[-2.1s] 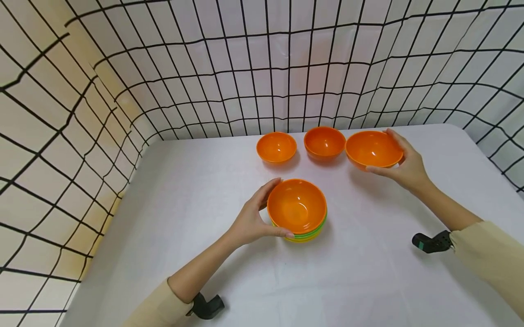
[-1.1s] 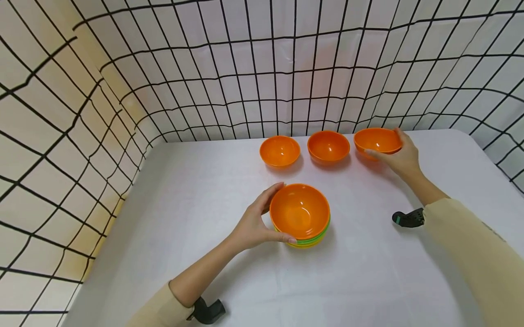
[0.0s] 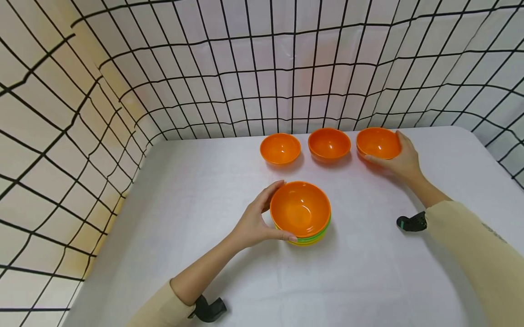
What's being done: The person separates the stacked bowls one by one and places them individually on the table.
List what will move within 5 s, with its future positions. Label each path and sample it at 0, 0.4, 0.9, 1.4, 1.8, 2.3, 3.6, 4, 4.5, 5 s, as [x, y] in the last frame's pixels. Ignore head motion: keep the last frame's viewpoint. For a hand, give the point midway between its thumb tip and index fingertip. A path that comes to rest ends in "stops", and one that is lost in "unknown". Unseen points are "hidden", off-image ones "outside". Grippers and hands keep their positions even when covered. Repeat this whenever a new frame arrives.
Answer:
right hand: [388, 143] [387, 143] [389, 139] [379, 136] [359, 142] [327, 160] [307, 193] [305, 208] stops

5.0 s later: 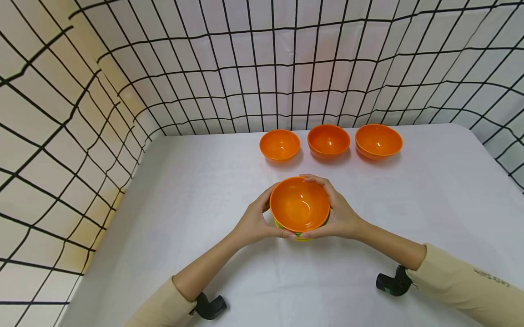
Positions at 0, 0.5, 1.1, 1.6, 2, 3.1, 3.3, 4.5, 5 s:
orange plastic bowl: [300, 204] [304, 198] [314, 188] [352, 173] [386, 169] [435, 156] [441, 149] [437, 134] [431, 137]
right hand: [307, 206] [312, 199] [323, 189] [359, 175] [393, 171] [440, 155] [448, 148] [445, 128] [440, 130]

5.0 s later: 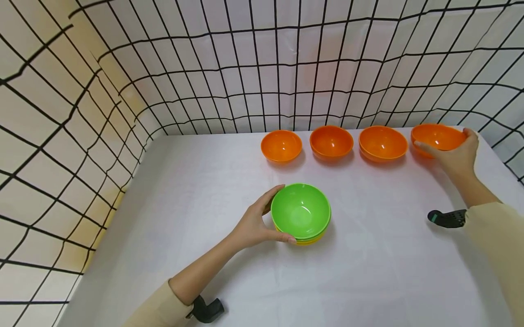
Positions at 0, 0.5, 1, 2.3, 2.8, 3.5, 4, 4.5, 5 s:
right hand: [447, 133] [447, 136] [449, 139] [393, 145] [355, 171] [312, 208] [306, 211] stops

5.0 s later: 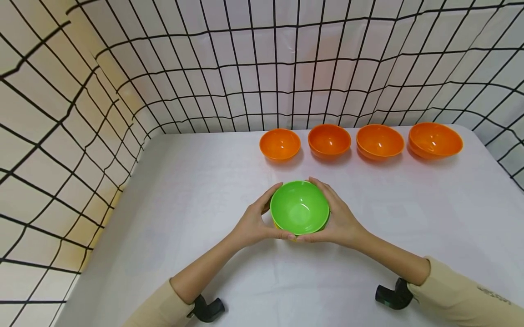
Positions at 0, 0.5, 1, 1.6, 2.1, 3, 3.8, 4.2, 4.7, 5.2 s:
green plastic bowl: [300, 207] [300, 207] [314, 188] [332, 175] [355, 166] [341, 175] [339, 179] stops
right hand: [307, 207] [307, 207] [322, 189] [341, 176] [363, 168] [349, 173] [348, 177] [349, 182] [354, 176] [359, 169]

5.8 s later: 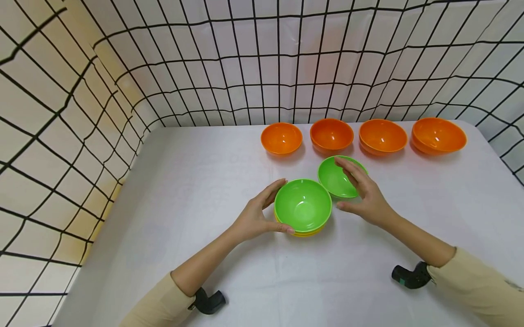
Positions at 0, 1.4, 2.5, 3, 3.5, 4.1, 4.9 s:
green plastic bowl: [303, 205] [303, 205] [303, 205] [305, 204] [312, 192] [325, 192] [375, 191]
right hand: [338, 182] [306, 201] [306, 204] [310, 203] [318, 193] [331, 193] [381, 192]

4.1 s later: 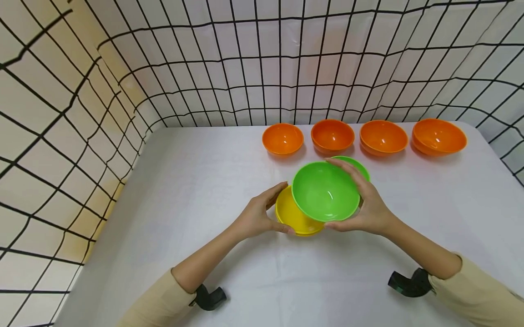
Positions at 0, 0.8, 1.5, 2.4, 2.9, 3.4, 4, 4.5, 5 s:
green plastic bowl: [326, 192] [376, 191] [401, 191] [403, 177] [398, 176] stops
right hand: [331, 193] [381, 192] [406, 193] [408, 175] [405, 172] [404, 175] [407, 176] [408, 169] [385, 171]

